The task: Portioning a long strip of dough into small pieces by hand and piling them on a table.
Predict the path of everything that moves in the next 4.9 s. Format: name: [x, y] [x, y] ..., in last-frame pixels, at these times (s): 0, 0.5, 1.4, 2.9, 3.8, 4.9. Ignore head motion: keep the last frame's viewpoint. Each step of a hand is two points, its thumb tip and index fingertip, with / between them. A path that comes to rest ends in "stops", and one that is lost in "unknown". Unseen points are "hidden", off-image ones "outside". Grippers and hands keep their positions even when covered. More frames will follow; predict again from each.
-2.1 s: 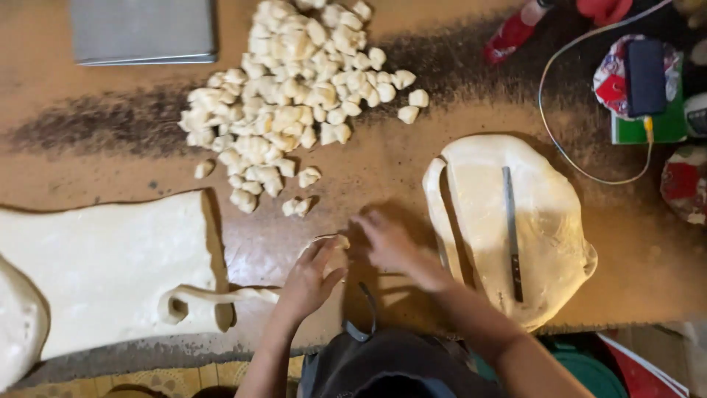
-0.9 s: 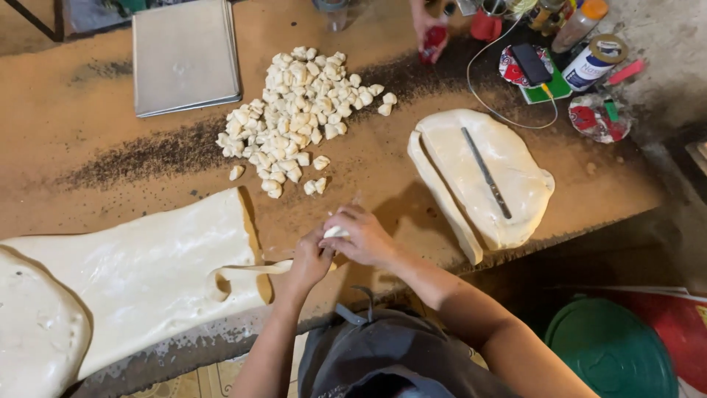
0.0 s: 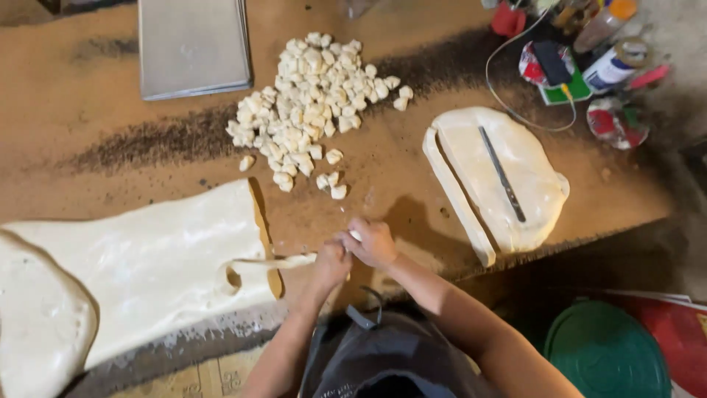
long dough strip: [282, 262] [261, 264] [287, 255] [240, 259] [248, 256] [250, 268]
left hand: [352, 247]/[350, 254] [324, 243]/[326, 207] [360, 259]/[362, 254] [290, 264]/[289, 248] [277, 248]/[284, 238] [271, 264]/[266, 222]
right hand: [337, 233]/[349, 229] [316, 241]/[315, 229] [336, 236]/[346, 230] [288, 255]/[289, 221] [258, 241]/[259, 232] [265, 264]/[263, 249]

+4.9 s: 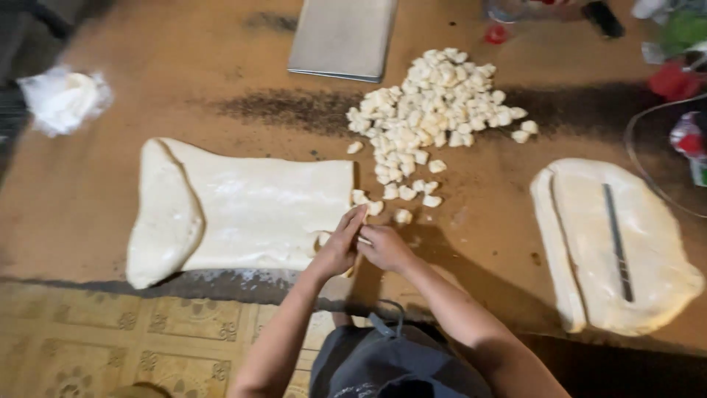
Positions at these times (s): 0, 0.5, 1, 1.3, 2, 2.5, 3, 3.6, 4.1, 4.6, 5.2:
long dough strip: [337, 243] [345, 240] [366, 249] [349, 248] [351, 235] [368, 237] [406, 273] [402, 260] hidden hidden hidden
handful of small dough pieces: hidden hidden hidden hidden [393, 193] [393, 193] [393, 193] [393, 193] [391, 197] [375, 119] [401, 120]
left hand: [354, 247]/[364, 208] [353, 245]/[361, 222] [365, 246]/[370, 245] [354, 246]/[370, 200] [362, 238]/[385, 204] [389, 250]/[396, 232] [406, 273]/[403, 277] [412, 268]/[404, 272] [368, 219]/[371, 197] [336, 126]/[330, 113] [390, 142]/[395, 126]
right hand: [351, 244]/[354, 231] [363, 240]/[369, 209] [370, 223]/[380, 218] [359, 238]/[354, 218] [360, 233]/[364, 226] [384, 244]/[395, 218] [403, 242]/[414, 242] [405, 240]/[416, 243] [390, 227]/[407, 188] [383, 140]/[400, 102] [407, 139]/[415, 121]

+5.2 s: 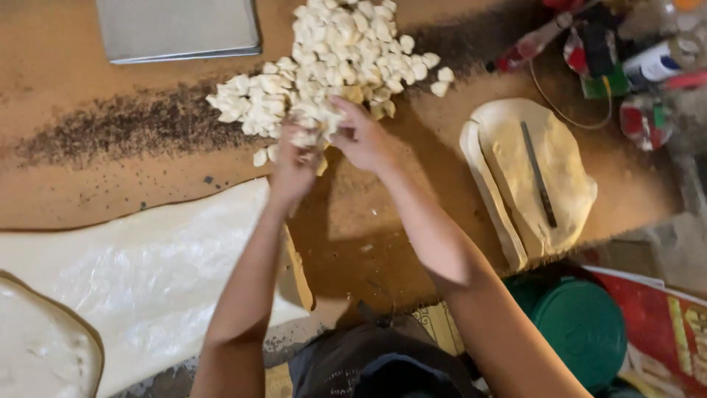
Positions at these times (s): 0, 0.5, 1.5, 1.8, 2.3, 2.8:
bottle of red soda: [528, 45] [528, 45] [528, 45] [528, 41] [591, 160] outside
small scrap of dough: hidden [357, 225] [407, 232] [404, 229] [410, 240] [406, 275]
left hand: [310, 155]/[310, 135] [351, 233]/[353, 226] [418, 235]/[413, 229] [416, 231]/[410, 226] [421, 244]/[419, 237] [418, 284]/[417, 273]
right hand: [329, 143]/[331, 118] [354, 230]/[351, 224] [493, 76]/[530, 58] [492, 60]/[512, 50] [539, 161]/[561, 145] [666, 332]/outside

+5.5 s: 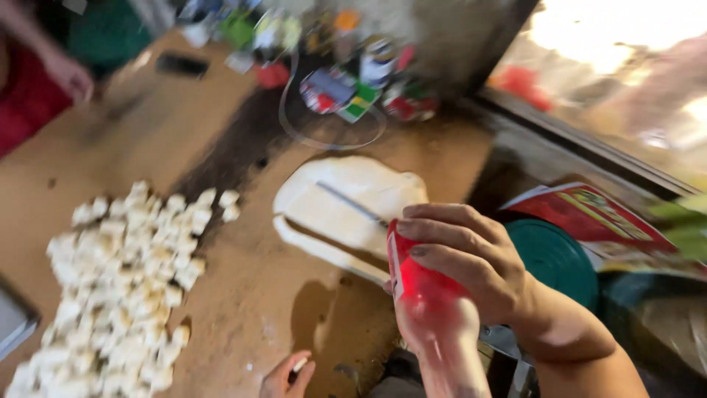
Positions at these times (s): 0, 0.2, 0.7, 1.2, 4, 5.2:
long dough strip: [329, 254] [329, 254] [329, 254] [329, 254] outside outside
bottle of red soda: [436, 315] [368, 222] [274, 129] [271, 124] stops
small scrap of dough: [299, 365] [294, 368] [280, 342] hidden hidden hidden
left hand: [312, 364]/[309, 355] [304, 364]/[304, 358] [286, 337]/[286, 331] [274, 235]/[264, 233] [263, 394]/[260, 369] [311, 387]/[313, 378]
right hand: [420, 280]/[415, 248] [350, 211]/[337, 193] [265, 149]/[277, 135] [261, 201]/[263, 192] outside/[240, 393] [283, 349]/[260, 310]

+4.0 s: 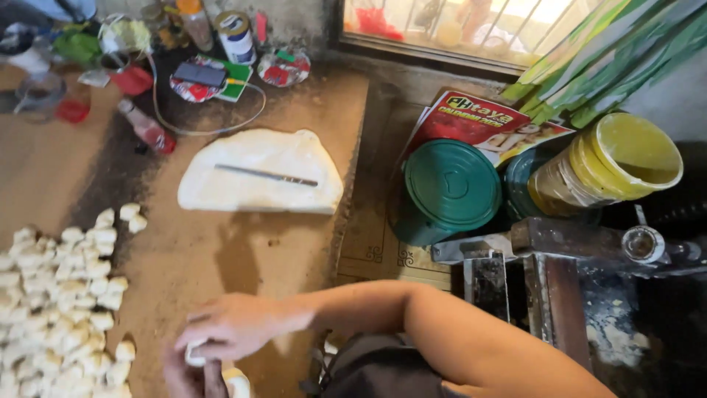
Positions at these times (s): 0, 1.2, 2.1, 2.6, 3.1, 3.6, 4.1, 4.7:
long dough strip: [230, 381] outside [253, 388] outside outside outside outside outside
left hand: [203, 353]/[195, 335] [260, 340]/[260, 333] [201, 352]/[199, 347] unknown
right hand: [195, 361]/[174, 355] [233, 328]/[198, 303] [230, 388]/[219, 370] [239, 369]/[215, 351] [223, 368]/[205, 353] outside/[195, 392] outside outside

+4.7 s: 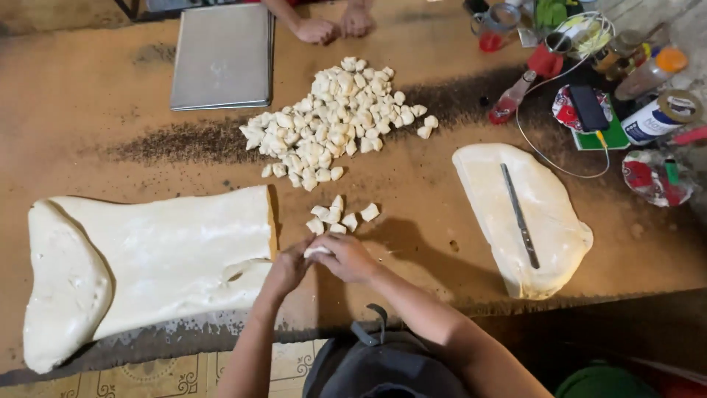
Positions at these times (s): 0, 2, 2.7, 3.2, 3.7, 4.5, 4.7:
long dough strip: [271, 262] [337, 275] [337, 262] [337, 252] [352, 268] [343, 239] [356, 235]
left hand: [315, 258]/[317, 234] [337, 240]/[343, 222] unknown
right hand: [314, 260]/[312, 248] [344, 254]/[349, 232] [328, 251]/[331, 233] [370, 249]/[369, 219] [354, 238]/[365, 237] [365, 246]/[365, 221] [348, 248]/[352, 241]

